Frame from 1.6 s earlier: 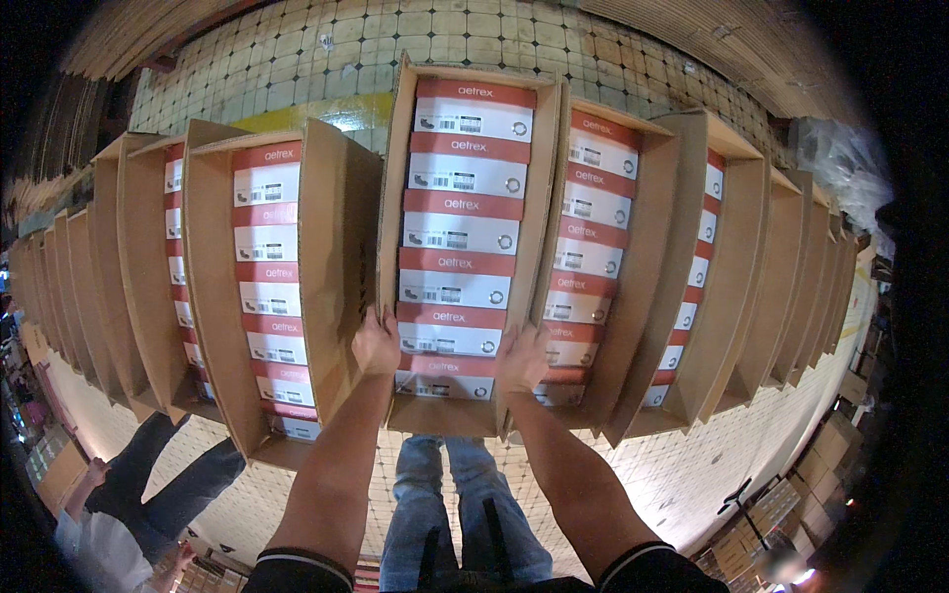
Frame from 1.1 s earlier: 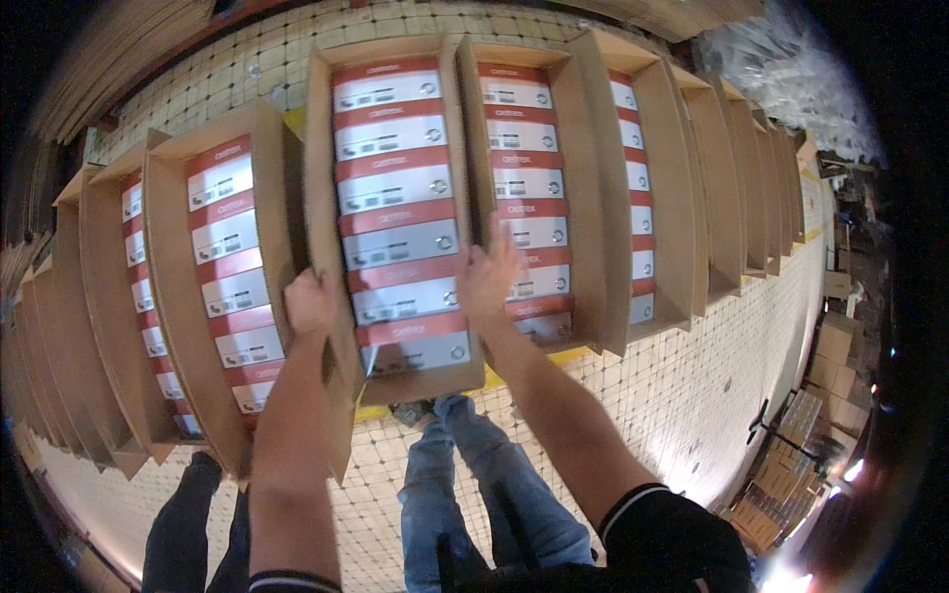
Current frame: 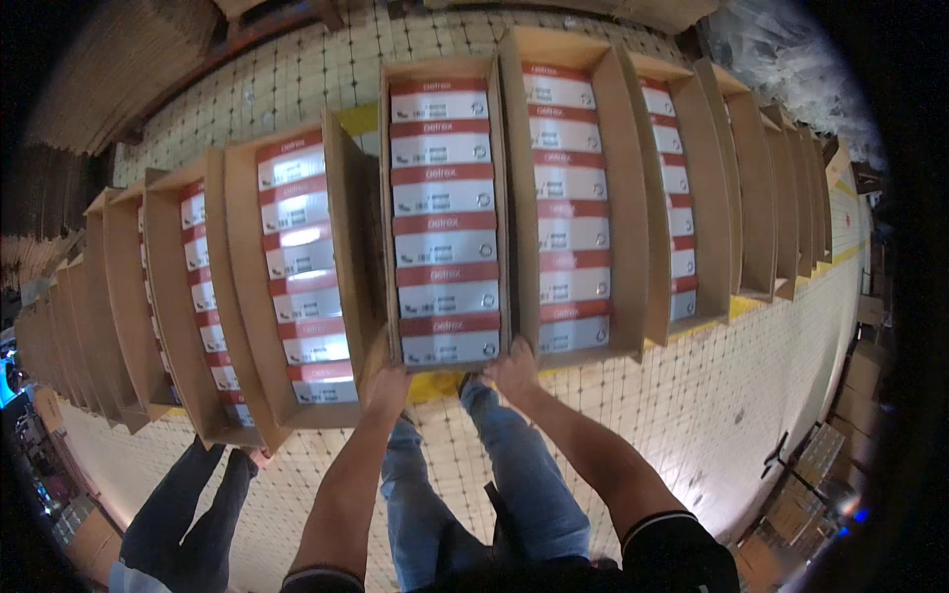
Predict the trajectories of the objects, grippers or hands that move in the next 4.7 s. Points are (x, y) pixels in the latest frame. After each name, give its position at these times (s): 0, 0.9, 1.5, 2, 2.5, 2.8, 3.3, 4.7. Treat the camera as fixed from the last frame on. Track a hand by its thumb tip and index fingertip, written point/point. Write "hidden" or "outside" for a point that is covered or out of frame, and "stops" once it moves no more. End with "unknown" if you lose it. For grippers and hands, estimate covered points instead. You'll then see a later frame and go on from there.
open cardboard carton of shoeboxes: (445, 222) (422, 187) (424, 177) (426, 198) (439, 260) stops
left hand: (414, 375)/(403, 373) (268, 20)/(255, 44) (274, 22)/(258, 37) (262, 81)/(258, 94) (411, 416)/(399, 405) (431, 407)/(403, 381) (439, 424)/(404, 384) (443, 427)/(405, 385)
right hand: (491, 368)/(500, 365) outside outside (480, 42)/(502, 40) (511, 407)/(517, 400) (506, 393)/(524, 366) (505, 406)/(518, 376) (510, 405)/(519, 386)

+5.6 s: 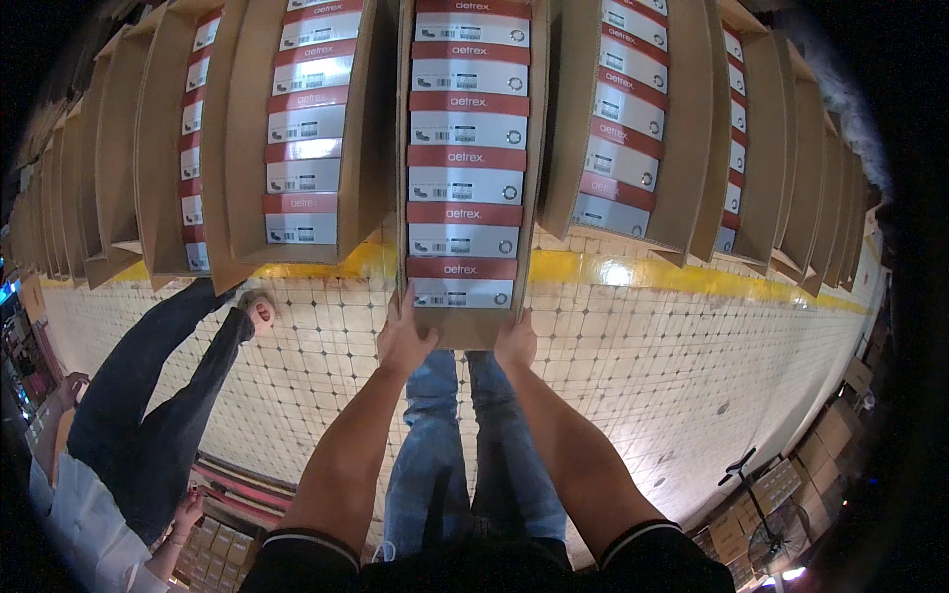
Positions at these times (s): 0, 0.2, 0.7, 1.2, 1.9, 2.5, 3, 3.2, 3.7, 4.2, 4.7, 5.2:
open cardboard carton of shoeboxes: (467, 154) (467, 156) (467, 157) (466, 151) (448, 129) (452, 116) stops
open cardboard carton of shoeboxes: (627, 107) (627, 107) (627, 107) (627, 107) (627, 107) (627, 107) (698, 83) (661, 86) (765, 91) (692, 51) (704, 52) (781, 146)
right hand: (508, 316)/(520, 309) (502, 325)/(519, 309) (504, 322)/(516, 310) (505, 322)/(515, 311) (501, 293)/(516, 277) (569, 339)/(573, 330) (628, 260)/(622, 258) (637, 274)/(636, 269) (811, 121)/(807, 135) unknown

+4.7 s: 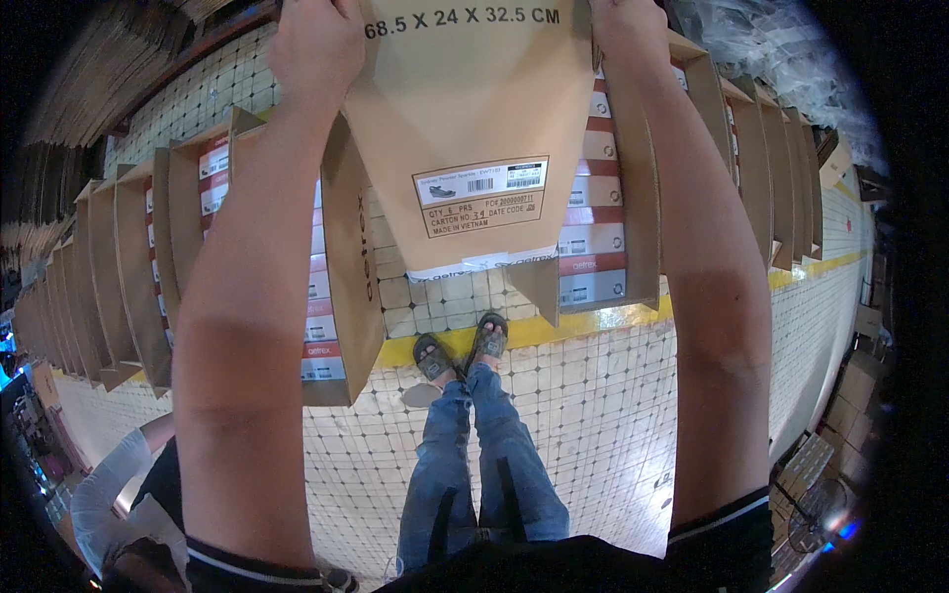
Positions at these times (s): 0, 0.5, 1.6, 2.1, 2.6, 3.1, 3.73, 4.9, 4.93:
open cardboard carton of shoeboxes: (467, 133) (457, 211) (460, 218) (460, 207) stops
left hand: outside (412, 349)/(400, 336) (421, 287)/(410, 286) (419, 289)/(409, 286) (419, 290)/(410, 294) (419, 291)/(409, 291) (420, 292)/(410, 295) (422, 300)/(411, 302) (422, 300)/(411, 302)
right hand: outside (537, 334)/(545, 333) (535, 309)/(543, 327) (535, 309)/(543, 325) (535, 310)/(540, 326) (535, 311)/(540, 327) (532, 313)/(539, 327) (534, 321)/(540, 337) (534, 321)/(540, 337)

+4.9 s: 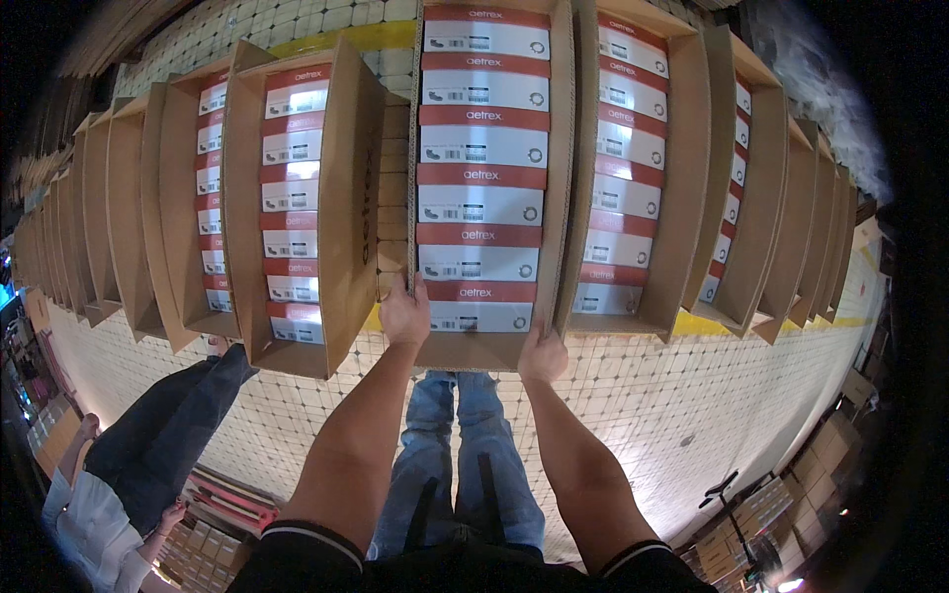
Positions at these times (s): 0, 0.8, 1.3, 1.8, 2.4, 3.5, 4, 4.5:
open cardboard carton of shoeboxes: (482, 175) (481, 168) (484, 169) (483, 170) (484, 169) (426, 197) stops
left hand: (420, 276)/(408, 274) (420, 273)/(410, 263) (419, 275)/(410, 264) (419, 277)/(408, 266) (422, 245)/(405, 251) (473, 393)/(466, 393) (557, 323)/(553, 289) (552, 329)/(545, 319)
right hand: (537, 318)/(540, 334) (537, 315)/(539, 334) (535, 317)/(538, 333) (534, 317)/(537, 333) (533, 319)/(539, 334) (580, 377)/(580, 367) (640, 335)/(655, 308) (641, 333)/(656, 306)

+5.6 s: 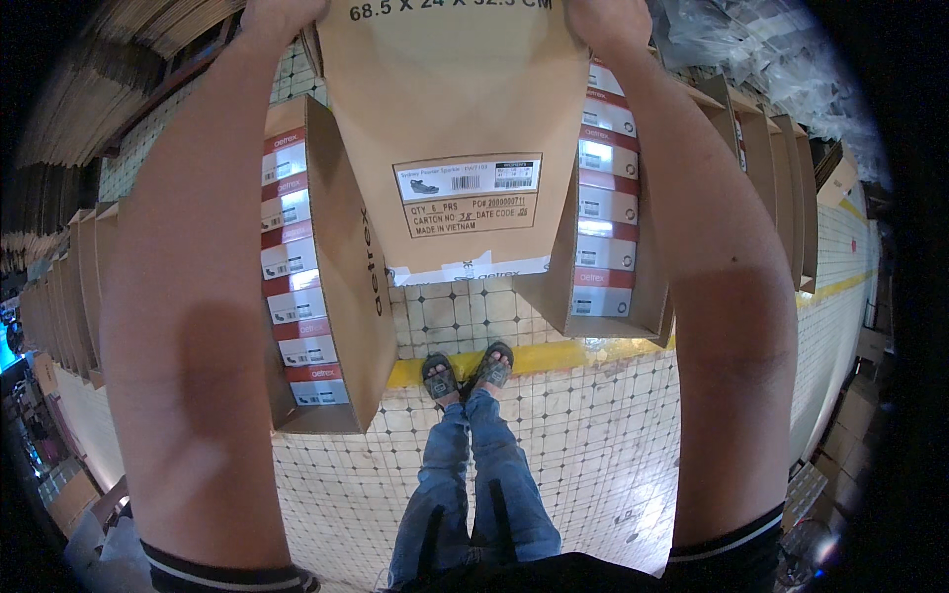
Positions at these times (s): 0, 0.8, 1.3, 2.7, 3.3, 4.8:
open cardboard carton of shoeboxes: (457, 133) (455, 143) (463, 194) (460, 221) stops
left hand: outside outside (377, 248)/(370, 234) (409, 276)/(397, 281) (388, 280)/(375, 285) (396, 284)/(386, 291)
right hand: outside outside (574, 260)/(582, 239) (532, 314)/(542, 303) stops

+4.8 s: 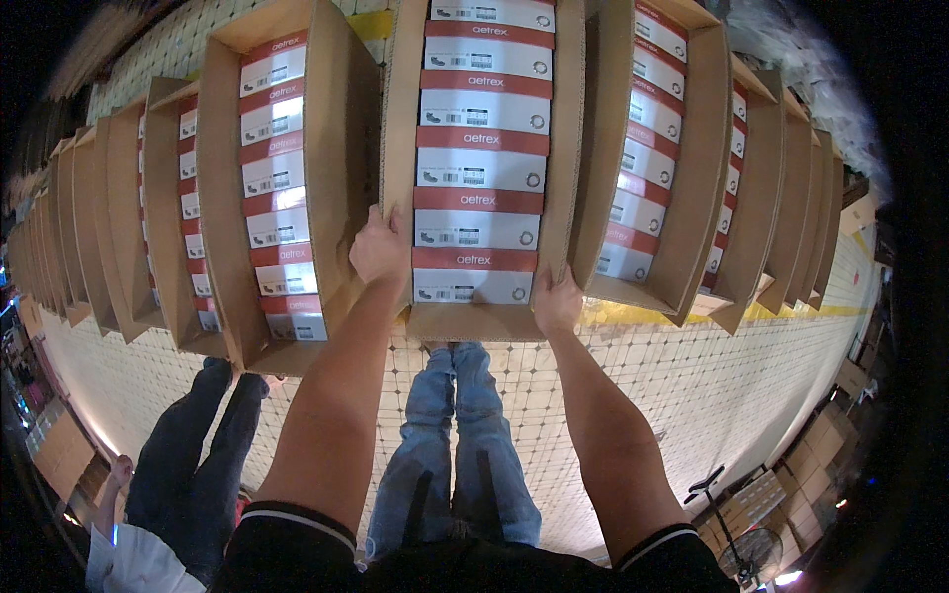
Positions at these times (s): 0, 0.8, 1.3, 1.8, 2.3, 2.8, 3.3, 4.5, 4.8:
open cardboard carton of shoeboxes: (480, 141) (483, 139) (482, 136) (482, 135) (484, 135) (484, 136) (478, 148) (433, 160) (433, 160)
open cardboard carton of shoeboxes: (648, 145) (648, 145) (648, 145) (648, 145) (648, 145) (648, 145) (648, 145) (626, 132) (624, 133)
left hand: (397, 210)/(384, 218) (398, 211)/(385, 223) (399, 213)/(384, 225) (400, 214)/(386, 227) (402, 217)/(388, 229) (407, 217)/(394, 229) (369, 153)/(361, 155) (589, 228)/(562, 227) (581, 184)/(555, 194)
right hand: (546, 269)/(557, 260) (543, 272)/(556, 259) (543, 272)/(558, 259) (544, 274)/(556, 265) (542, 276)/(557, 264) (541, 277)/(555, 266) (531, 278)/(543, 255) (644, 299)/(628, 306) (642, 288)/(641, 287)

